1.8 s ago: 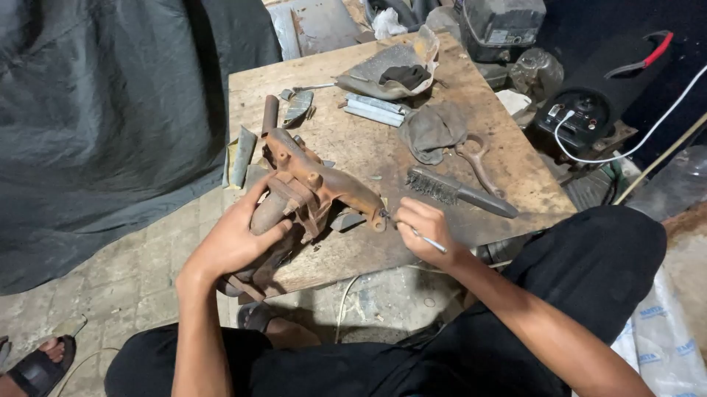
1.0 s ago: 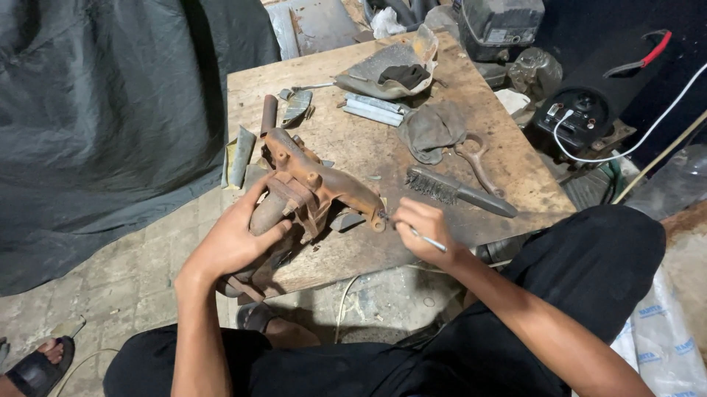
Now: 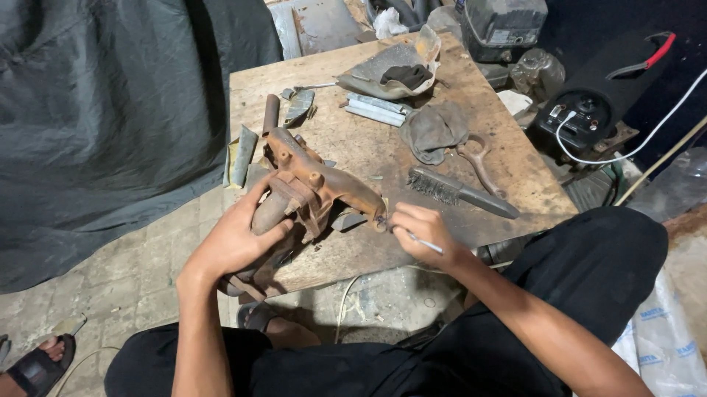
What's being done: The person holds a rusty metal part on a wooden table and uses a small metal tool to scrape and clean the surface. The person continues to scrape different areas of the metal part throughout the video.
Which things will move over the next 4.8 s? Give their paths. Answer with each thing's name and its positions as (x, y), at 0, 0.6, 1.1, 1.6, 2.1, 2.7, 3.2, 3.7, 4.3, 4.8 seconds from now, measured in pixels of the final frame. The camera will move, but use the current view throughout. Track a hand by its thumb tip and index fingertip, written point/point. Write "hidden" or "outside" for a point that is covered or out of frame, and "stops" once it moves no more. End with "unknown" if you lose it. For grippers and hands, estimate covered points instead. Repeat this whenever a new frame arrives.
thin metal scraping tool: (412, 236) (417, 232) (420, 235) (408, 241) (410, 239) (412, 236) (415, 234) (424, 221) (418, 229) (410, 238)
right hand: (394, 222)/(393, 232) (403, 214)/(398, 224) (404, 215)/(397, 227) (395, 226)/(390, 236) (396, 223)/(391, 235) (396, 222)/(392, 235) (398, 219)/(397, 233) (414, 205)/(406, 217) (406, 213)/(402, 227) (396, 225)/(395, 238)

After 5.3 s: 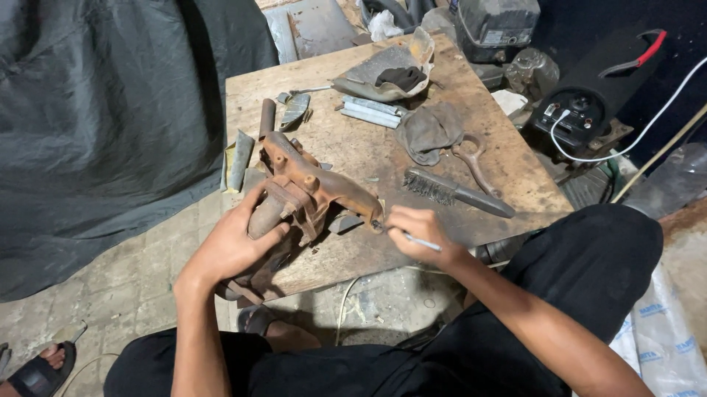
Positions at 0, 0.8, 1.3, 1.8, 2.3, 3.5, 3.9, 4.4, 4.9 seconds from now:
thin metal scraping tool: (408, 237) (406, 241) (417, 226) (422, 216) (417, 227) (415, 225) (414, 225) (412, 231) (408, 234)
right hand: (392, 222)/(393, 235) (391, 225)/(390, 236) (401, 208)/(396, 213) (414, 199)/(401, 202) (403, 209)/(396, 218) (403, 207)/(400, 221) (403, 205)/(399, 222) (399, 213)/(394, 226) (394, 219)/(391, 232)

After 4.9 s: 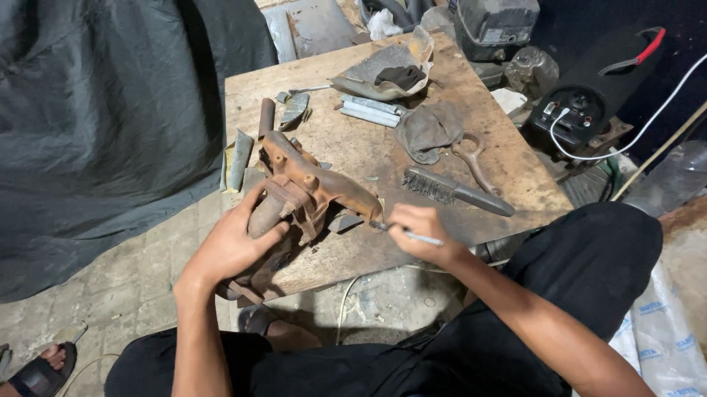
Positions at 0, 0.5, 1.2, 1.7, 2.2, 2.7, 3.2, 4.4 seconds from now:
rusty metal exhaust manifold: (297, 201) (297, 200) (302, 202) (312, 208) (326, 209) (304, 195) stops
thin metal scraping tool: (408, 234) (421, 219) (418, 225) (431, 237) (432, 255) (422, 222) (410, 226) (407, 228)
left hand: (284, 230)/(268, 187) (283, 230)/(270, 186) (287, 231)/(273, 184) (302, 241)/(286, 190) (319, 236)/(306, 187) (294, 217)/(277, 175) (288, 212)/(273, 173) (287, 213)/(274, 174)
right hand: (394, 218)/(391, 232) (408, 200)/(396, 209) (406, 206)/(393, 215) (418, 218)/(405, 225) (411, 246)/(411, 237) (397, 217)/(398, 209) (388, 219)/(383, 209) (386, 212)/(379, 213)

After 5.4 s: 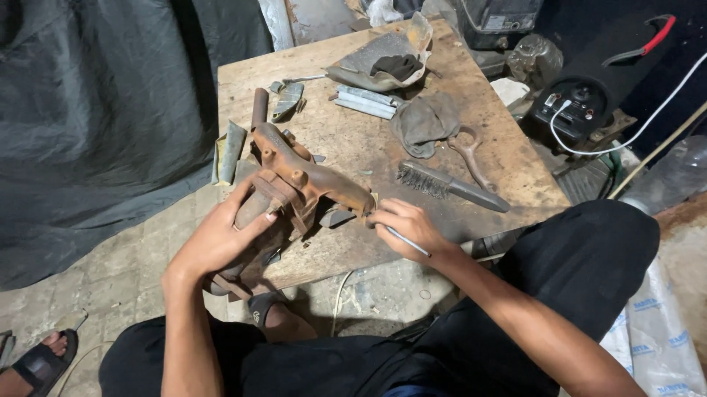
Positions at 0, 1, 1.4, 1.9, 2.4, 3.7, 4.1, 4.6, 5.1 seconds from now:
thin metal scraping tool: (399, 235) (397, 238) (398, 237) (403, 227) (410, 226) (404, 228) (402, 233) stops
right hand: (377, 219)/(370, 225) (375, 221)/(371, 230) (377, 221)/(372, 230) (381, 211)/(378, 200) (394, 212)/(385, 219) (388, 209)/(384, 223) (384, 217)/(382, 231) (380, 223)/(379, 235) (384, 225)/(372, 232)

